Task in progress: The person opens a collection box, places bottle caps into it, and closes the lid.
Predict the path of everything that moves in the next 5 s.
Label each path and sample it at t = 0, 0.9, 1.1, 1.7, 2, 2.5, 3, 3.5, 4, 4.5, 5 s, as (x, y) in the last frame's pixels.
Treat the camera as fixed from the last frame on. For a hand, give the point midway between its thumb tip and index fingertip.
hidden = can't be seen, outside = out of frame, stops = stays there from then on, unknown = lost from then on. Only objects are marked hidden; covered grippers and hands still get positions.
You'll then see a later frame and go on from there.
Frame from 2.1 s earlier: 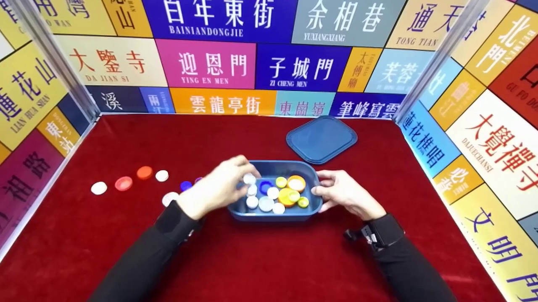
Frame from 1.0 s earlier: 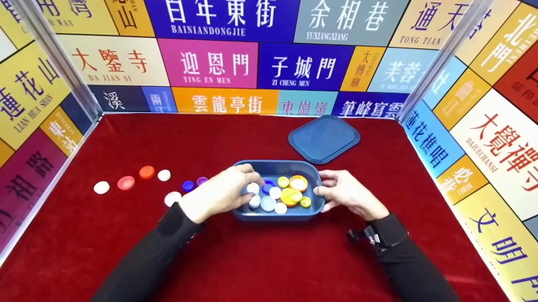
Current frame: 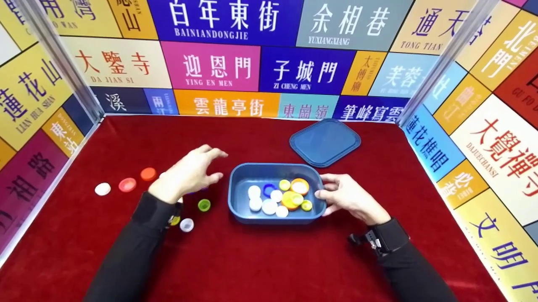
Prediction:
purple bottle cap: hidden (205, 184) (206, 182) (214, 171) (224, 167) (250, 185) (259, 197) (269, 206) stops
left hand: (229, 162) (216, 181) (215, 180) (226, 169) (238, 167) (261, 186) (270, 199) (269, 194) (266, 191) (256, 180) (230, 167)

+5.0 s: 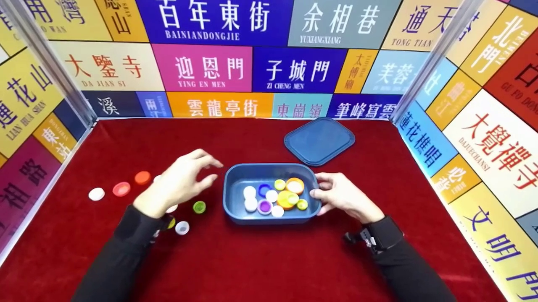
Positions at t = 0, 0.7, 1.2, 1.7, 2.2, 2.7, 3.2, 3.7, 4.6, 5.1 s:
blue bottle cap: (183, 191) (183, 191) (183, 190) (183, 188) (186, 182) (217, 178) (257, 194) (261, 201) (264, 204) (264, 204)
left hand: (224, 169) (198, 185) (195, 188) (195, 188) (200, 181) (229, 176) (268, 195) (274, 198) (263, 183) (233, 165)

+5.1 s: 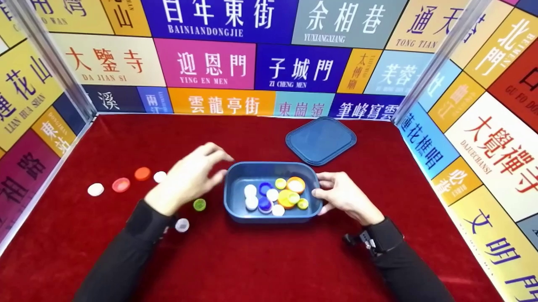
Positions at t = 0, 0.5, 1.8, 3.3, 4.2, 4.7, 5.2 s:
small white bottle cap: (160, 177) hidden (162, 176) (217, 174) (240, 199) stops
left hand: (235, 163) (201, 159) (173, 173) (230, 171) (251, 194) (247, 189) (233, 174)

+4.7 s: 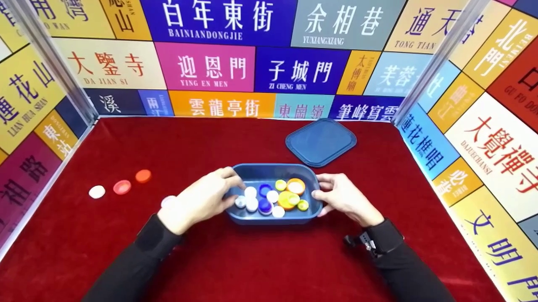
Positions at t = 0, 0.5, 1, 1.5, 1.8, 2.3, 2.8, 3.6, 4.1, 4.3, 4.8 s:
green bottle cap: (200, 207) (200, 207) (200, 207) (201, 205) (201, 204) (202, 198) (209, 178) (240, 192) (238, 197) stops
left hand: (247, 191) (233, 176) (220, 182) (212, 206) (210, 203) (212, 197) (221, 178) (252, 193) (254, 194) (252, 193) (245, 184)

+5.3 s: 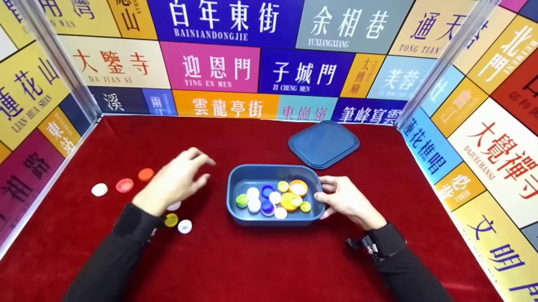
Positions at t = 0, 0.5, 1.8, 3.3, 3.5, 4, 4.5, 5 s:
red-orange bottle cap: (145, 174) hidden (166, 169) (244, 186) stops
left hand: (217, 167) (176, 165) (179, 166) (255, 182) (255, 182) (246, 173) (217, 164) (173, 164)

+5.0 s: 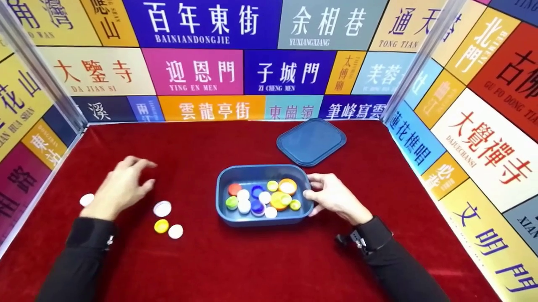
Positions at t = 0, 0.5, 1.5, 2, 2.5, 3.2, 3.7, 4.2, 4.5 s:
white bottle cap: (87, 200) (91, 198) (100, 194) (125, 181) (166, 173) (216, 177) (236, 190) (241, 195) (241, 196)
left hand: (160, 170) (123, 182) (106, 192) (135, 176) (178, 168) (229, 175) (247, 188) (246, 188) (243, 185)

